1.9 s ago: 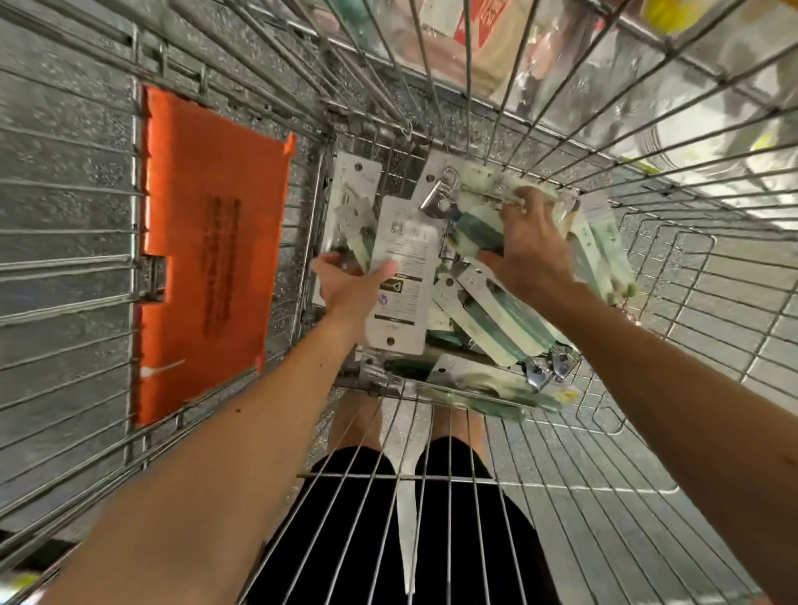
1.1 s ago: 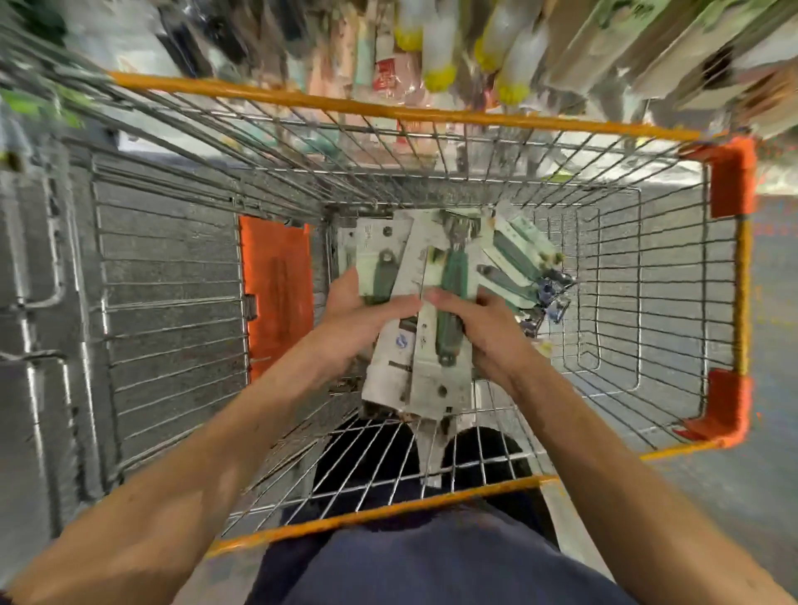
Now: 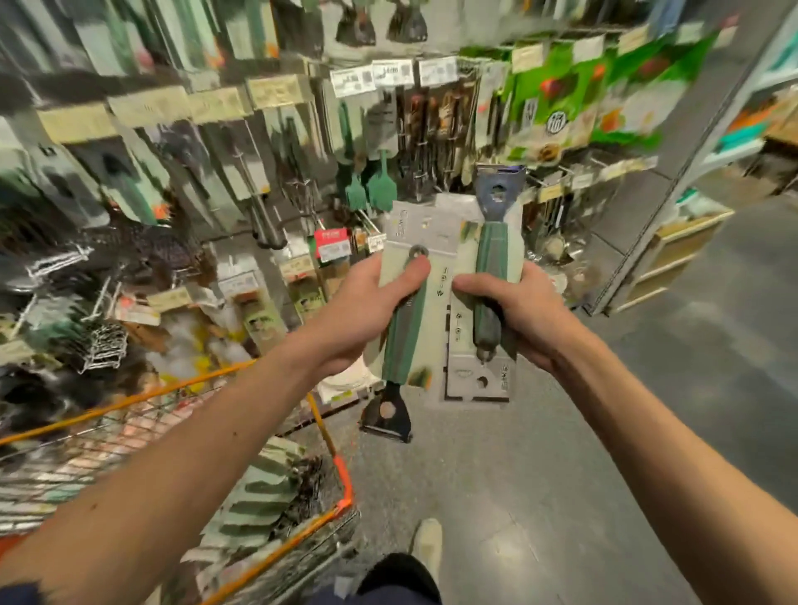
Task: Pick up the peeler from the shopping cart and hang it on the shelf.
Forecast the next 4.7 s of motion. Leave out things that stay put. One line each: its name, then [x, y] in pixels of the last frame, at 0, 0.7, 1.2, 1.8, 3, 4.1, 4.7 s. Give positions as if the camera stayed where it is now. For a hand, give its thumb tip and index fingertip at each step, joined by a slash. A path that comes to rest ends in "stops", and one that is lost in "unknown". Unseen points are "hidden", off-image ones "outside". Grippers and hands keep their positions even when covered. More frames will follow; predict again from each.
green-handled metal peeler on card: [407, 322] [461, 71] outside outside outside stops
green-handled metal peeler on card: [490, 284] [521, 26] outside outside outside outside outside
pale green Y-peeler in blister pack: [456, 299] [496, 36] outside outside outside outside outside
left hand: [424, 260]/[436, 259] [481, 35]/[475, 9] outside outside outside outside outside
right hand: [456, 284]/[455, 265] [490, 12]/[496, 2] outside outside outside outside outside

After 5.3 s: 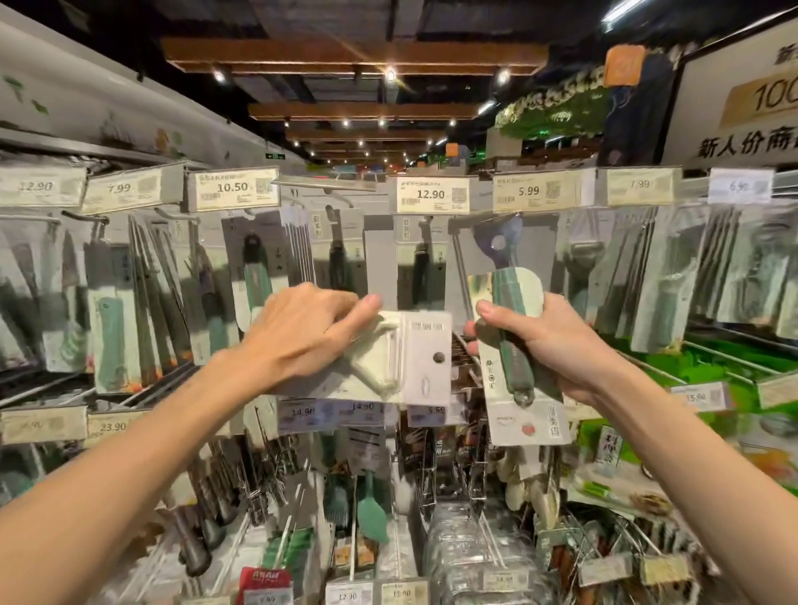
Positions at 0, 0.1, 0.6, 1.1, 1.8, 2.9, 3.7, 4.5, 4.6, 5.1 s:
green-handled metal peeler on card: [514, 334] [504, 333] [477, 361] [444, 292] [425, 310] [419, 278] [419, 287] stops
pale green Y-peeler in blister pack: [368, 358] [349, 364] [373, 397] [389, 424] [388, 406] [349, 303] [581, 399] [667, 311] [653, 315] [674, 280]
12.90 price tag holder: [433, 195] [433, 195] [433, 195] [433, 195] [433, 195] [435, 158] [431, 197] stops
7.99 price tag holder: [640, 186] [640, 186] [640, 186] [640, 186] [640, 186] [640, 186] [640, 186] [640, 186] [640, 186] [645, 168]
left hand: [380, 294]/[344, 329] [390, 275]/[338, 313] [429, 334]/[453, 314] [427, 303]/[397, 341] [443, 318]/[405, 330] [387, 227]/[416, 150] [631, 395]/[606, 355] [640, 277]/[640, 294] [631, 276]/[617, 260] [645, 230]/[634, 164]
right hand: [478, 307]/[473, 309] [476, 296]/[467, 307] [438, 330]/[429, 337] [485, 266]/[449, 289] [435, 275]/[427, 270] [430, 237]/[440, 239] [585, 394]/[579, 381] [671, 306]/[666, 289] [658, 294]/[652, 279] [649, 247]/[653, 239]

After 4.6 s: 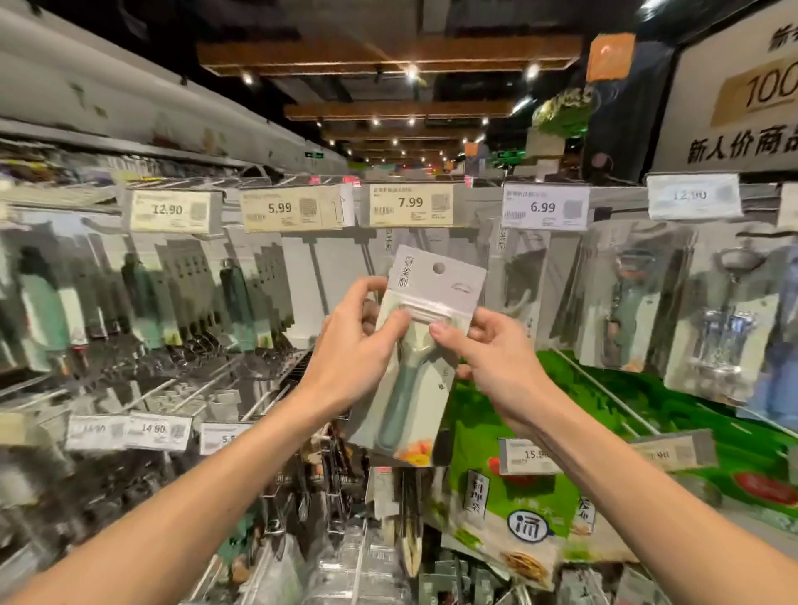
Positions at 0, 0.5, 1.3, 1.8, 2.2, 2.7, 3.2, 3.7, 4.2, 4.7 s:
pale green Y-peeler in blister pack: [415, 358] [427, 319] [426, 327] [413, 305] stops
7.99 price tag holder: [411, 203] [412, 181] [420, 159] [414, 203] stops
left hand: [408, 309]/[403, 288] [412, 255]/[375, 178] [406, 243]/[369, 155] [410, 306]/[385, 270] [344, 360]/[341, 368] outside unknown
right hand: [434, 332]/[429, 314] [431, 274]/[426, 266] [429, 256]/[422, 250] [415, 306]/[446, 268] [409, 386]/[418, 372] outside unknown

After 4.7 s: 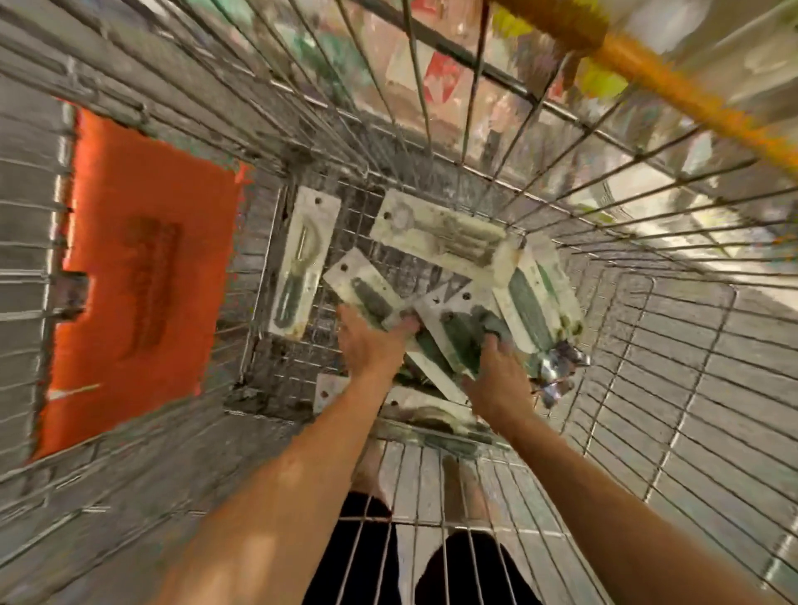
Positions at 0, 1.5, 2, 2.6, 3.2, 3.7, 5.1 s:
green-handled metal peeler on card: [384, 312] outside hidden hidden hidden hidden hidden
green-handled metal peeler on card: [439, 334] outside hidden hidden hidden hidden hidden
green-handled metal peeler on card: [476, 331] outside hidden hidden hidden hidden hidden
left hand: [412, 318]/[338, 306] outside unknown
right hand: [456, 375]/[483, 338] outside unknown

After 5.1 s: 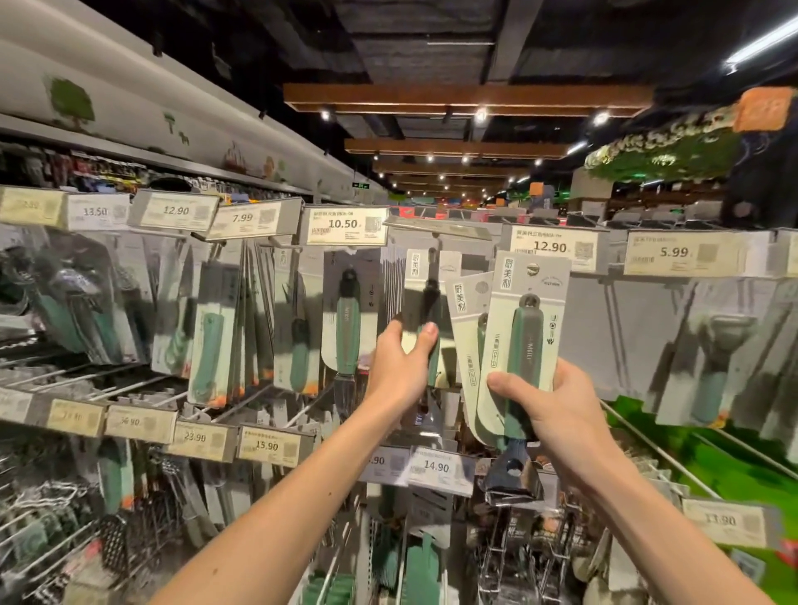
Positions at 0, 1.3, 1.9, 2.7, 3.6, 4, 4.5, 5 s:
green-handled metal peeler on card: [428, 327] [417, 313] hidden hidden hidden hidden hidden hidden
green-handled metal peeler on card: [475, 359] [460, 383] [426, 335] [431, 323] hidden hidden hidden hidden
green-handled metal peeler on card: [524, 362] [525, 363] [527, 383] [509, 394] [428, 340] [427, 333] [424, 345] hidden
left hand: [436, 317]/[399, 309] [453, 389]/[447, 370] [416, 328]/[399, 307] [443, 352]/[435, 334] [425, 337]/[411, 303] [422, 337]/[400, 306] [402, 387]/[391, 397] outside
right hand: [488, 373]/[498, 357] [490, 379]/[486, 358] [491, 401]/[501, 380] [487, 383]/[498, 364] [434, 324]/[455, 311] [433, 332]/[470, 303] [455, 420]/[472, 408] outside

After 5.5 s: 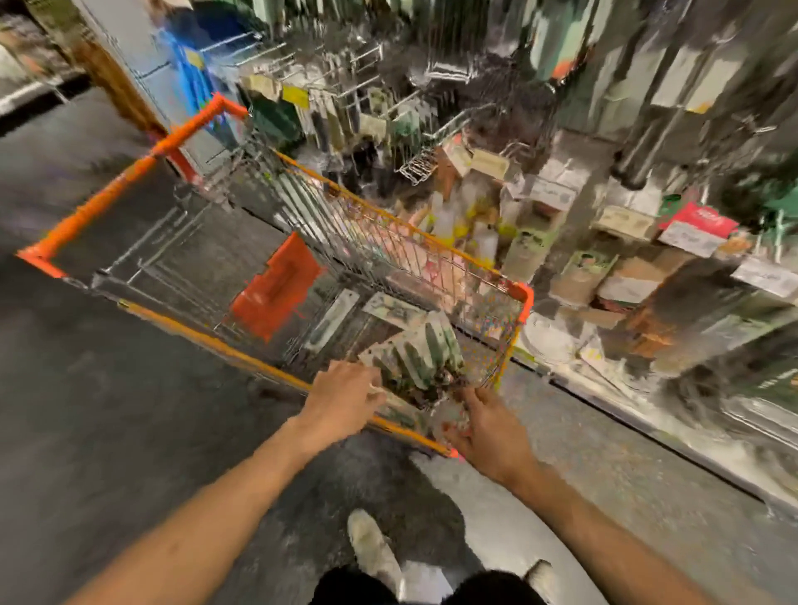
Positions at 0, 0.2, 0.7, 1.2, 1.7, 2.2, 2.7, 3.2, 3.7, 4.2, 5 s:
green-handled metal peeler on card: hidden hidden [360, 365] [360, 365] [355, 371] [344, 334] [293, 280] [210, 192] [159, 148] [173, 216] outside
pale green curved peeler in blister pack: hidden hidden hidden [362, 390] [370, 393] [363, 352] [327, 267] [225, 201] [123, 187] [67, 346] outside
green peeler on card: hidden hidden hidden hidden hidden [381, 343] [336, 291] [230, 233] [112, 205] [38, 349] hidden
left hand: [387, 389]/[380, 386] [345, 368]/[343, 366] [334, 369]/[333, 358] [334, 388]/[348, 358] [336, 387]/[346, 371] [338, 340]/[337, 341] [312, 239]/[296, 240] [215, 133]/[217, 131] [137, 62]/[141, 60] [106, 152]/[151, 116] unknown
right hand: [446, 426]/[456, 394] [399, 411]/[413, 394] [374, 378]/[386, 374] [358, 404]/[379, 384] [364, 398]/[377, 387] [367, 358]/[376, 359] [321, 270]/[335, 282] [221, 208]/[238, 214] [68, 154]/[154, 160] outside/[151, 268] unknown

